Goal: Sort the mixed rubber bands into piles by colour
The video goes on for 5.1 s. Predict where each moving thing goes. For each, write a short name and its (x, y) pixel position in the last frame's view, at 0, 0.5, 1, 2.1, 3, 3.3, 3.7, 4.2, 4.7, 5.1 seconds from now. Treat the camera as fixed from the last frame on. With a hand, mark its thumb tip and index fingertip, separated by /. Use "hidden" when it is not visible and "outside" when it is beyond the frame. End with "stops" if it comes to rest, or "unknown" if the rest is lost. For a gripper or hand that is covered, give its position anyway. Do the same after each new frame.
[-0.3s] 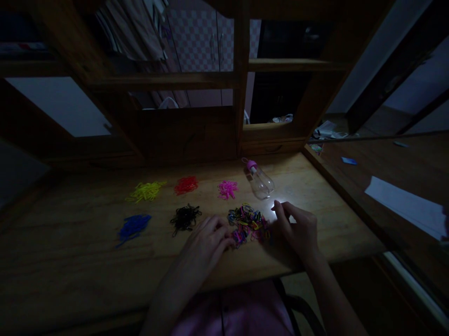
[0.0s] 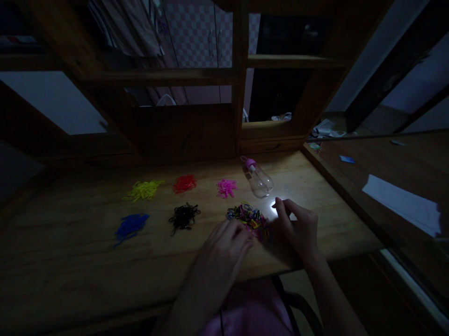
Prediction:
left hand: (249, 242)/(254, 243) (259, 238)/(264, 240) (231, 221)/(237, 221) (238, 227)/(243, 231) (245, 241)/(251, 245) (242, 239)/(251, 238) (221, 213)/(224, 210) (232, 218)/(231, 217) (229, 217)/(230, 215) (223, 217)/(224, 214)

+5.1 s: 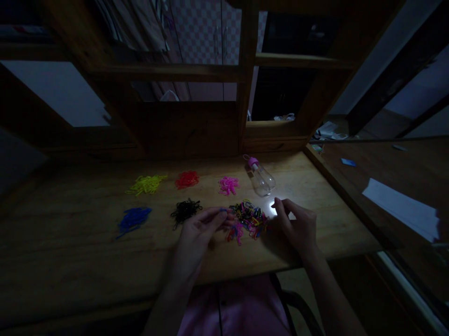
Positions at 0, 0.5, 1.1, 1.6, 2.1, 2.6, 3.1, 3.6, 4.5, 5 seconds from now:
left hand: (226, 213)/(226, 210) (145, 211)/(150, 210) (229, 225)/(229, 227) (212, 218)/(215, 213) unknown
right hand: (276, 204)/(274, 209) (277, 204)/(275, 208) (276, 204)/(274, 208) (276, 205)/(274, 208) (275, 205)/(273, 209) (276, 205)/(274, 210) (277, 205)/(274, 209) (277, 204)/(275, 210) (245, 233)/(240, 231) (244, 227)/(245, 230)

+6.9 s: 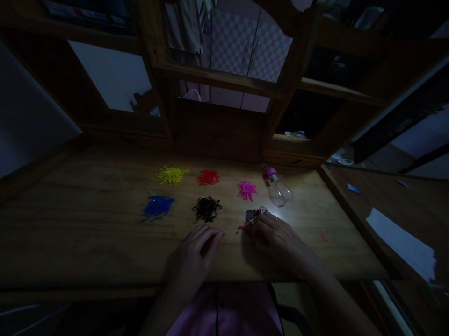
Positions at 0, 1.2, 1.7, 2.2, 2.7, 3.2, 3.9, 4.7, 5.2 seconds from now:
blue rubber band: hidden (251, 241) (254, 236) (251, 228) hidden hidden (259, 228) stops
left hand: (220, 236)/(223, 240) (247, 245)/(248, 235) (228, 233)/(232, 225) (209, 182)/(214, 178) (241, 232)/(246, 229) (208, 192)/(209, 195) (179, 191)/(177, 192) (210, 184)/(210, 185) (196, 175)/(194, 172)
right hand: (257, 235)/(253, 235) (262, 246)/(258, 245) (262, 241)/(258, 236) (259, 232)/(253, 225) (259, 226)/(250, 220) (270, 229)/(262, 221) (267, 232)/(260, 225) (269, 232)/(263, 225) (268, 232)/(263, 224)

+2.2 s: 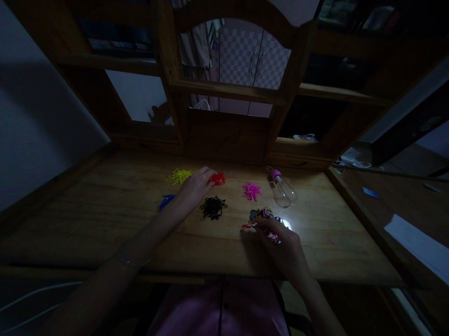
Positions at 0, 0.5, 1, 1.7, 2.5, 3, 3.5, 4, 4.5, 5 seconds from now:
blue rubber band: (254, 225) hidden hidden (262, 225) (264, 226) (265, 225) (267, 225) hidden hidden hidden
left hand: (215, 182)/(220, 178) (245, 229)/(250, 227) (215, 191)/(215, 194) (189, 189)/(187, 191) (217, 184)/(217, 185) (204, 175)/(202, 173) (213, 172)/(213, 172) (171, 198)/(173, 196) (207, 185)/(212, 185) (159, 180)/(168, 175)
right hand: (263, 230)/(256, 222) (263, 223)/(254, 218) (273, 227)/(265, 219) (270, 229)/(263, 223) (272, 229)/(266, 222) (271, 229)/(266, 222) (273, 229)/(268, 222) (274, 229)/(271, 218) (280, 227)/(288, 211) (179, 210)/(171, 205)

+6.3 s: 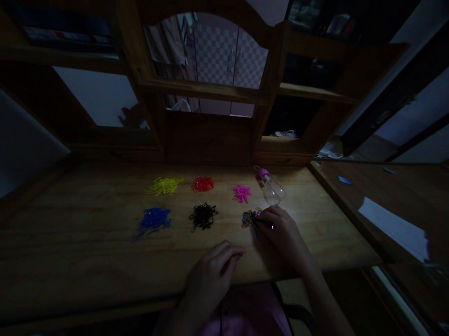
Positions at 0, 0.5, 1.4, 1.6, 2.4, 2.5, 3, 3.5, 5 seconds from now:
black rubber band: hidden hidden (211, 217) (217, 226) stops
black rubber band: hidden hidden hidden hidden hidden hidden (259, 211) (248, 210) (234, 235)
left hand: (237, 256)/(251, 253) (237, 256)/(249, 252) (229, 259)/(241, 249) (230, 259)/(243, 252) (236, 256)/(248, 256) (236, 256)/(248, 256) (236, 256)/(249, 254) (237, 256)/(248, 255) (231, 239)/(232, 233)
right hand: (260, 222)/(256, 219) (266, 217)/(265, 218) (216, 217)/(206, 208) (229, 215)/(220, 209) (255, 217)/(248, 212) (255, 217)/(249, 214) (263, 211)/(261, 210) (253, 210)/(247, 207) (237, 238)/(232, 233)

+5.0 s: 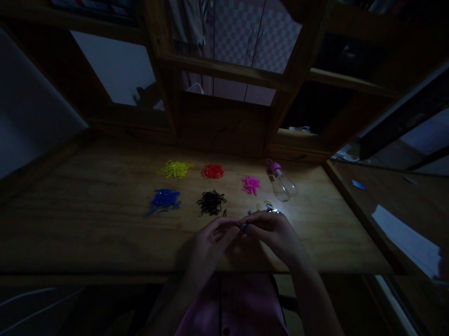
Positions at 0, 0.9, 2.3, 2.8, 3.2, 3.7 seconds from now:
black rubber band: (242, 225) (222, 215) hidden hidden hidden hidden
left hand: (238, 228)/(240, 223) (182, 210)/(183, 211) (251, 247)/(259, 248) (251, 248)/(258, 250) stops
right hand: (245, 228)/(240, 222) (225, 217)/(222, 213) (294, 242)/(291, 224) (287, 229)/(286, 226) (276, 213)/(266, 207) (274, 210)/(271, 209)

